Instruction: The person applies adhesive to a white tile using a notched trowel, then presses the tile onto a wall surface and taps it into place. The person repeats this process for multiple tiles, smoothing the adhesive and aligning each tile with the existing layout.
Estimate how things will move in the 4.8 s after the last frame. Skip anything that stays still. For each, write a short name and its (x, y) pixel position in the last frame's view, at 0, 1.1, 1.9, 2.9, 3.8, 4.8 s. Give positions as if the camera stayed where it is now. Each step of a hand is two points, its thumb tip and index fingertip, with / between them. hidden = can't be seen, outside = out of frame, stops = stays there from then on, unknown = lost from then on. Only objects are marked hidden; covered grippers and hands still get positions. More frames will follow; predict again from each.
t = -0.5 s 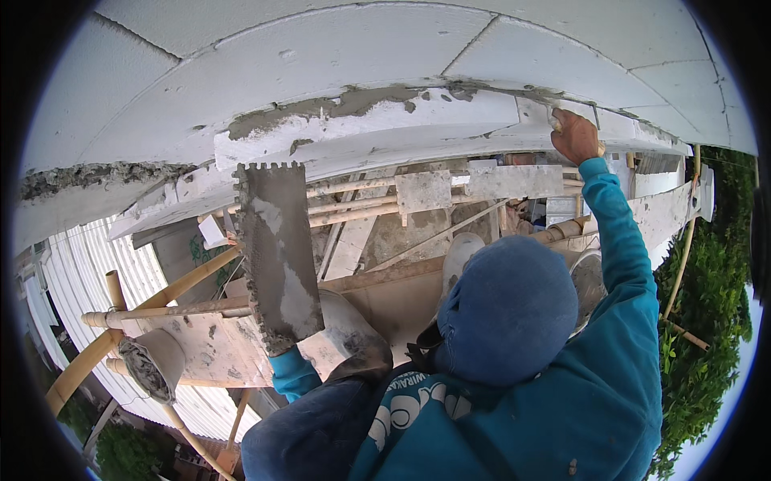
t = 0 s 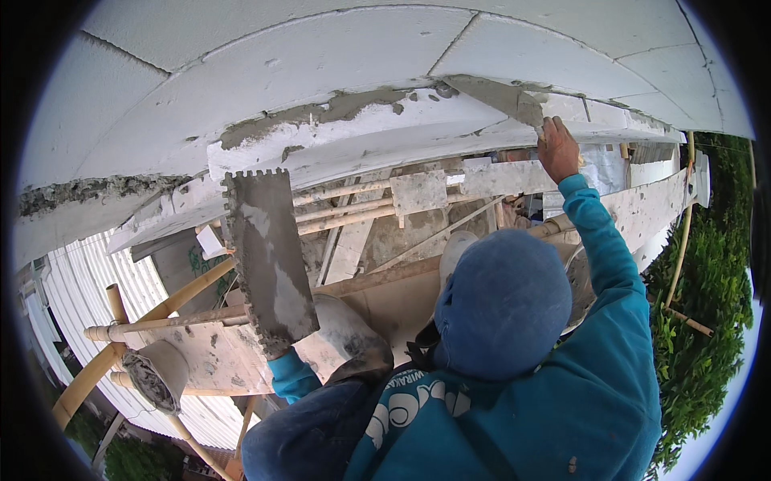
pointed trowel with wooden handle: (512, 105) (519, 127) (468, 138) (356, 166) (468, 107) (476, 125)
right hand: (539, 137)/(544, 125) (546, 159)/(552, 147) (431, 176)/(440, 181) (378, 216)/(384, 192) (502, 136)/(504, 140) (502, 153)/(515, 146)

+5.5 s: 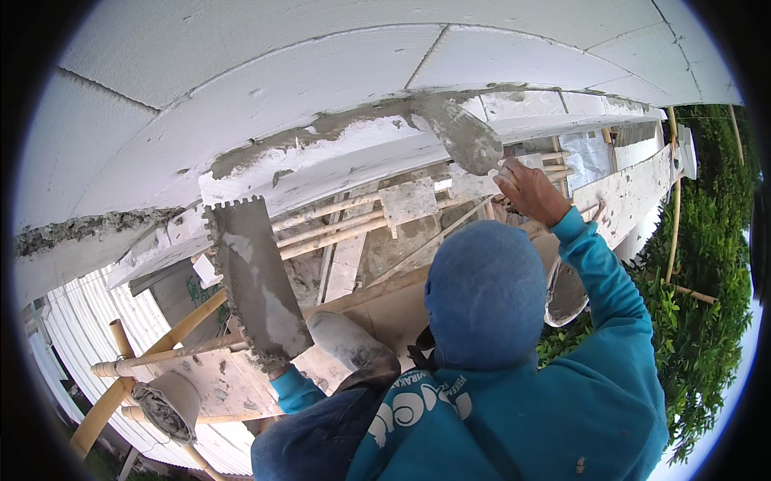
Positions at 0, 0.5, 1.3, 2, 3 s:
rectangular notched trowel: (257, 281) (245, 285) (253, 279) (265, 293) (279, 364)
pointed trowel with wooden handle: (472, 143) (514, 131) (426, 170) (373, 164) (131, 394)
left hand: (257, 283)/(246, 273) (265, 256)/(258, 244) (299, 241)/(297, 232) (287, 354)/(284, 349) (294, 376)/(290, 372)
right hand: (497, 182)/(503, 162) (528, 158)/(535, 153) (446, 201)/(448, 194) (434, 198)/(422, 174) (120, 367)/(113, 371)

